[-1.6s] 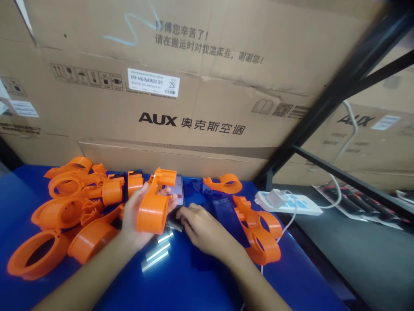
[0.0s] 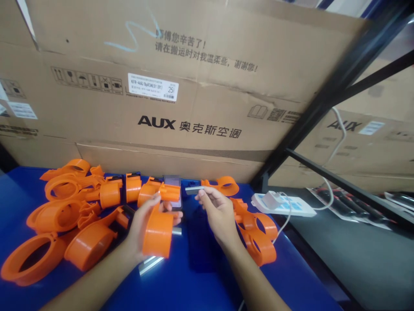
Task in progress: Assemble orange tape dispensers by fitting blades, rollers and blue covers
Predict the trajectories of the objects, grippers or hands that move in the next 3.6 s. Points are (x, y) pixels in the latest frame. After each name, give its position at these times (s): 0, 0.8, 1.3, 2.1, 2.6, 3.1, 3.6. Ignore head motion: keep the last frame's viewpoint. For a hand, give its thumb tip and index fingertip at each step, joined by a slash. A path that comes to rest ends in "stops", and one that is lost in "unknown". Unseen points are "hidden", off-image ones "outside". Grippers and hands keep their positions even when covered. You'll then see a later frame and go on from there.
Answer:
orange tape dispenser body: (159, 226) (160, 235) (163, 239) (167, 236) (170, 239) (161, 234) (157, 229)
metal blade strip: (195, 189) (189, 193) (187, 192) (184, 189) (179, 190) (170, 185) (164, 182)
left hand: (162, 196)/(165, 202) (162, 197)/(168, 208) (166, 198)/(172, 211) (167, 196)/(171, 209) (171, 200)/(174, 212) (161, 194)/(168, 207) (157, 191)/(163, 203)
right hand: (200, 190)/(198, 193) (194, 194)/(193, 200) (191, 196)/(190, 194) (197, 195)/(193, 189) (193, 199)/(187, 198) (184, 208)/(181, 209) (184, 222)/(182, 218)

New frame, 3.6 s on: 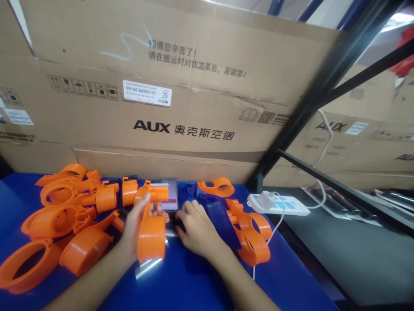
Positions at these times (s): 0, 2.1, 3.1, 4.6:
orange tape dispenser body: (152, 232) (159, 244) (166, 250) (163, 259)
black roller: hidden (164, 199) (168, 203) (168, 206)
left hand: (152, 193)/(158, 206) (163, 201)/(169, 211) (169, 206)/(170, 208) (175, 216)/(173, 210)
right hand: (180, 224)/(178, 220) (195, 197)/(193, 197) (185, 206)/(182, 199) (185, 204)/(182, 190)

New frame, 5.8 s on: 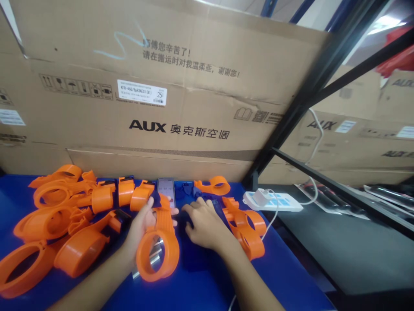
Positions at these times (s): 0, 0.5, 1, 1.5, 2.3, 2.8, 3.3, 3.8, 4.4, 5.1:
orange tape dispenser body: (158, 246) (159, 248) (160, 250) (166, 252) (169, 239) (171, 229) (162, 202) (162, 202) (160, 201) (175, 207)
small blue end cap: (155, 199) (157, 201) (158, 202) (163, 205) (157, 203) (156, 205) hidden hidden hidden hidden
translucent blue side cover: (195, 248) (195, 248) (188, 229) (189, 214) (181, 209) (180, 208) (176, 211) (175, 212) (173, 211) (178, 198)
right hand: (190, 222)/(185, 216) (190, 227)/(186, 220) (191, 231)/(185, 223) (185, 201)/(185, 196) (173, 212)/(170, 194) (173, 211)/(172, 194) (170, 221)/(172, 197) (170, 221)/(172, 199) (170, 221)/(173, 199) (184, 206)/(187, 185)

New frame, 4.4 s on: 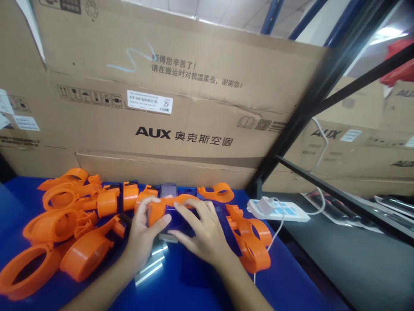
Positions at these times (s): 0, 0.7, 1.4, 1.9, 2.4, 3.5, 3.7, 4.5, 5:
orange tape dispenser body: (166, 206) (180, 213) (181, 211) (195, 198) (144, 258) (92, 293) (85, 290) (86, 264) (86, 264)
orange tape dispenser body: (53, 225) (53, 225) (53, 225) (53, 225) (53, 225) (43, 220) (44, 222) (137, 226) (191, 229)
black roller: hidden hidden (149, 203) (170, 175) hidden hidden hidden hidden (125, 232)
translucent blue side cover: (177, 218) (182, 205) (172, 199) (184, 185) hidden hidden hidden hidden hidden
left hand: (168, 215)/(157, 199) (152, 198)/(164, 199) (144, 197)/(163, 205) (172, 230)/(178, 227) (52, 253)/(65, 215) (57, 229)/(59, 220) (53, 221)/(59, 216) unknown
right hand: (174, 228)/(177, 205) (188, 213)/(191, 191) (187, 213)/(189, 189) (210, 190)/(200, 188) (166, 239)/(159, 225) (106, 267)/(120, 263) (105, 269)/(123, 258) (162, 239)/(142, 253) (194, 197)/(193, 195)

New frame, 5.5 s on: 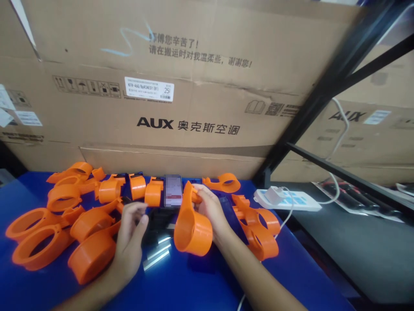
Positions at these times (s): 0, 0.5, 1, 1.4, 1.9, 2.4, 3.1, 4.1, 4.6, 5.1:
orange tape dispenser body: (193, 227) (164, 232) (154, 226) (155, 230) (160, 241) (158, 240) (162, 244) (162, 241) (165, 240) (160, 237)
metal blade strip: (172, 226) (172, 226) (173, 227) (186, 201) (190, 194) (190, 194) (189, 195) (177, 191) (173, 191) (169, 189)
left hand: (145, 213)/(145, 203) (175, 196)/(172, 190) (160, 193)/(156, 187) (162, 193)/(157, 188) (169, 199)/(166, 193) (169, 199)/(170, 199) (172, 202)/(174, 198) (170, 201)/(168, 192) (172, 202)/(170, 193) (167, 199)/(165, 194)
right hand: (194, 188)/(191, 186) (188, 190)/(182, 186) (183, 229)/(182, 231) (191, 204)/(189, 209) (194, 195)/(193, 197) (196, 196)/(194, 200) (193, 197)/(190, 198) (190, 203)/(186, 197) (187, 205)/(179, 198) (189, 216)/(188, 213)

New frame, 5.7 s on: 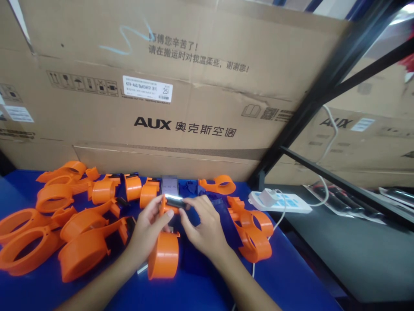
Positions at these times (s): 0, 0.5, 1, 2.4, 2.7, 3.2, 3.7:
orange tape dispenser body: (164, 248) (154, 239) (153, 239) (166, 256) stops
black roller: (175, 201) (163, 194) (163, 195) (163, 205) stops
left hand: (172, 208)/(167, 195) (162, 199)/(162, 204) (162, 197)/(162, 206) (174, 209)/(171, 201) stops
right hand: (184, 209)/(181, 204) (193, 201)/(190, 189) (187, 207)/(181, 189) (184, 213)/(175, 201) (181, 214)/(173, 199) (179, 215)/(171, 199) (179, 216)/(171, 199)

